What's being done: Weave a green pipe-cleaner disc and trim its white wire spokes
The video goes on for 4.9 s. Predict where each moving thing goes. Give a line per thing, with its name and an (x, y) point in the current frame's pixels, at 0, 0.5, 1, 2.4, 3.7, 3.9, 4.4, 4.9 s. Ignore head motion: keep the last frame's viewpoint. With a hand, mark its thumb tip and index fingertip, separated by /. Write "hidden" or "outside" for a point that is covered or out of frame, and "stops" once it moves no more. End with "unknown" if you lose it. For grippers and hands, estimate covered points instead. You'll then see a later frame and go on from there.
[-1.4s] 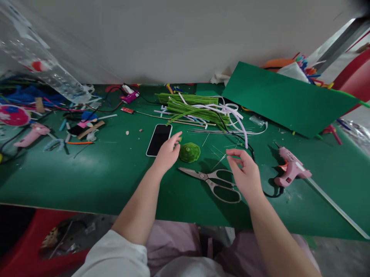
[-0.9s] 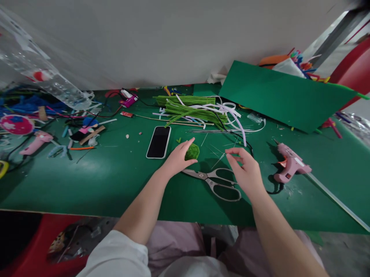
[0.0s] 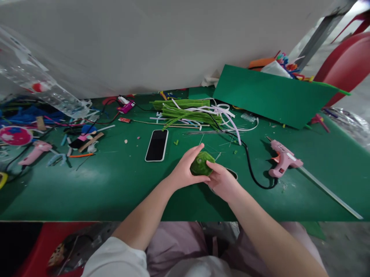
green woven pipe-cleaner disc: (202, 164) (205, 159) (204, 160) (204, 168) (204, 177) (202, 175) (209, 168) (207, 168)
left hand: (209, 179)/(204, 144) (198, 158)/(197, 143) (195, 162)/(194, 143) (196, 165)/(198, 147) (203, 160)/(200, 169) (201, 157)/(194, 168) (203, 168)/(196, 168) (198, 168)/(201, 167)
right hand: (207, 160)/(201, 160) (216, 154)/(208, 153) (215, 156)/(209, 156) (207, 170)/(201, 163) (208, 163)/(209, 172) (207, 163)/(204, 171) (210, 166)/(207, 162) (207, 173)/(203, 165)

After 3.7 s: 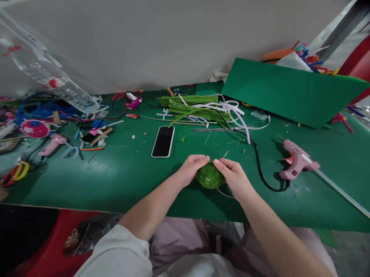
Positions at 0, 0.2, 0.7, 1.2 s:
green woven pipe-cleaner disc: (210, 175) (209, 173) (216, 167) (214, 166)
left hand: (210, 158)/(207, 167) (208, 155)/(200, 165) (210, 166)/(202, 166) (206, 167)/(208, 166)
right hand: (215, 161)/(216, 170) (214, 161)/(211, 169) (218, 165)/(214, 160) (215, 171)/(210, 163)

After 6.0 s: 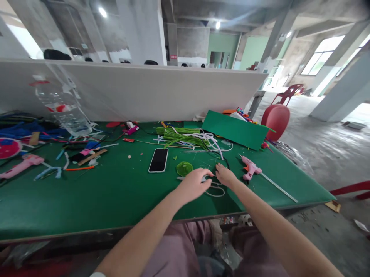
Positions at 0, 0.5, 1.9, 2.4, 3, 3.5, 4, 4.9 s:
bunch of thin wire offcuts: (210, 164) (210, 164) (211, 163) (214, 161) (210, 163) (208, 163) (208, 161) (242, 148)
left hand: (211, 180)/(214, 177) (207, 168)/(201, 159) (204, 165)/(204, 160) (210, 162)/(211, 164) (202, 164)/(202, 166) (201, 161)/(201, 163) (186, 159)/(187, 161) (184, 160)/(185, 161)
right hand: (217, 171)/(214, 166) (223, 163)/(216, 155) (220, 165)/(219, 166) (219, 164)/(218, 164) (219, 162)/(217, 162) (214, 163)/(214, 164) (214, 165)/(213, 163) (241, 149)/(242, 147)

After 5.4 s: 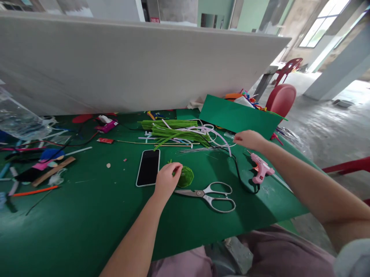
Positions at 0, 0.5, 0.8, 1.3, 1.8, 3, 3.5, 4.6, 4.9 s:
green woven pipe-cleaner disc: (184, 176) (184, 176) (184, 176) (182, 178) (185, 177) (178, 167) (184, 171) stops
silver scissors: (201, 193) (201, 193) (201, 193) (201, 193) (201, 193) (216, 175) hidden hidden hidden
left hand: (180, 167)/(182, 167) (183, 169)/(185, 169) (183, 170)/(186, 170) (187, 178)/(188, 168) (189, 183)/(190, 168) (184, 172)/(177, 154) (188, 174)/(183, 156) stops
right hand: (234, 141)/(237, 143) (212, 157)/(206, 152) (212, 158)/(207, 153) (231, 141)/(230, 140) (241, 143)/(240, 144) (217, 179)/(216, 170) (191, 144)/(196, 148) (174, 139)/(176, 137) (178, 138)/(176, 136)

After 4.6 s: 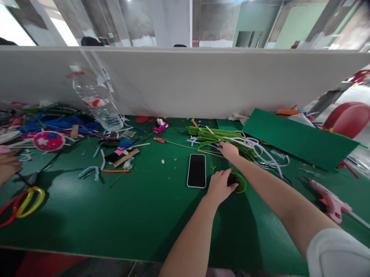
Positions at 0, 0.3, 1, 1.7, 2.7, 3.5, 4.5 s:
white pipe cleaner: hidden hidden hidden hidden (224, 138) (214, 141) (204, 183)
left hand: (238, 184)/(233, 169) (238, 184)/(233, 168) (231, 174)/(231, 164) (221, 170)/(223, 160) (219, 170)/(224, 165) (228, 175)/(237, 167) (232, 175)/(231, 173)
right hand: (218, 147)/(219, 145) (223, 147)/(220, 144) (248, 147)/(243, 144) (241, 146)/(236, 143) (247, 147)/(246, 148) (264, 159)/(260, 160) (245, 175)/(240, 175)

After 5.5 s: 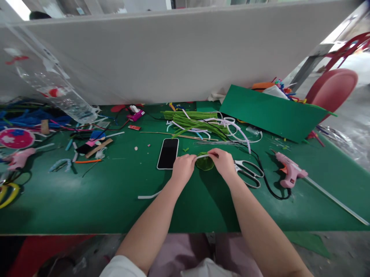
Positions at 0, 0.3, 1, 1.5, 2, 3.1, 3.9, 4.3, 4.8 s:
white pipe cleaner: (172, 178) (179, 165) (194, 159) (181, 158) (200, 149) (214, 106) (210, 99) (220, 107) (220, 107)
left hand: (196, 158)/(197, 158) (191, 157)/(191, 159) (194, 160)/(195, 154) (192, 156)/(194, 150) (194, 151)/(196, 149) (197, 122)/(199, 119) (196, 113)/(195, 112) (205, 122)/(205, 118) (199, 126)/(202, 127)
right hand: (211, 154)/(207, 154) (216, 149)/(212, 148) (214, 154)/(210, 154) (217, 146)/(214, 144) (225, 142)/(221, 140) (214, 145)/(208, 144) (210, 148)/(204, 148) (208, 149)/(203, 149) (207, 150)/(202, 149)

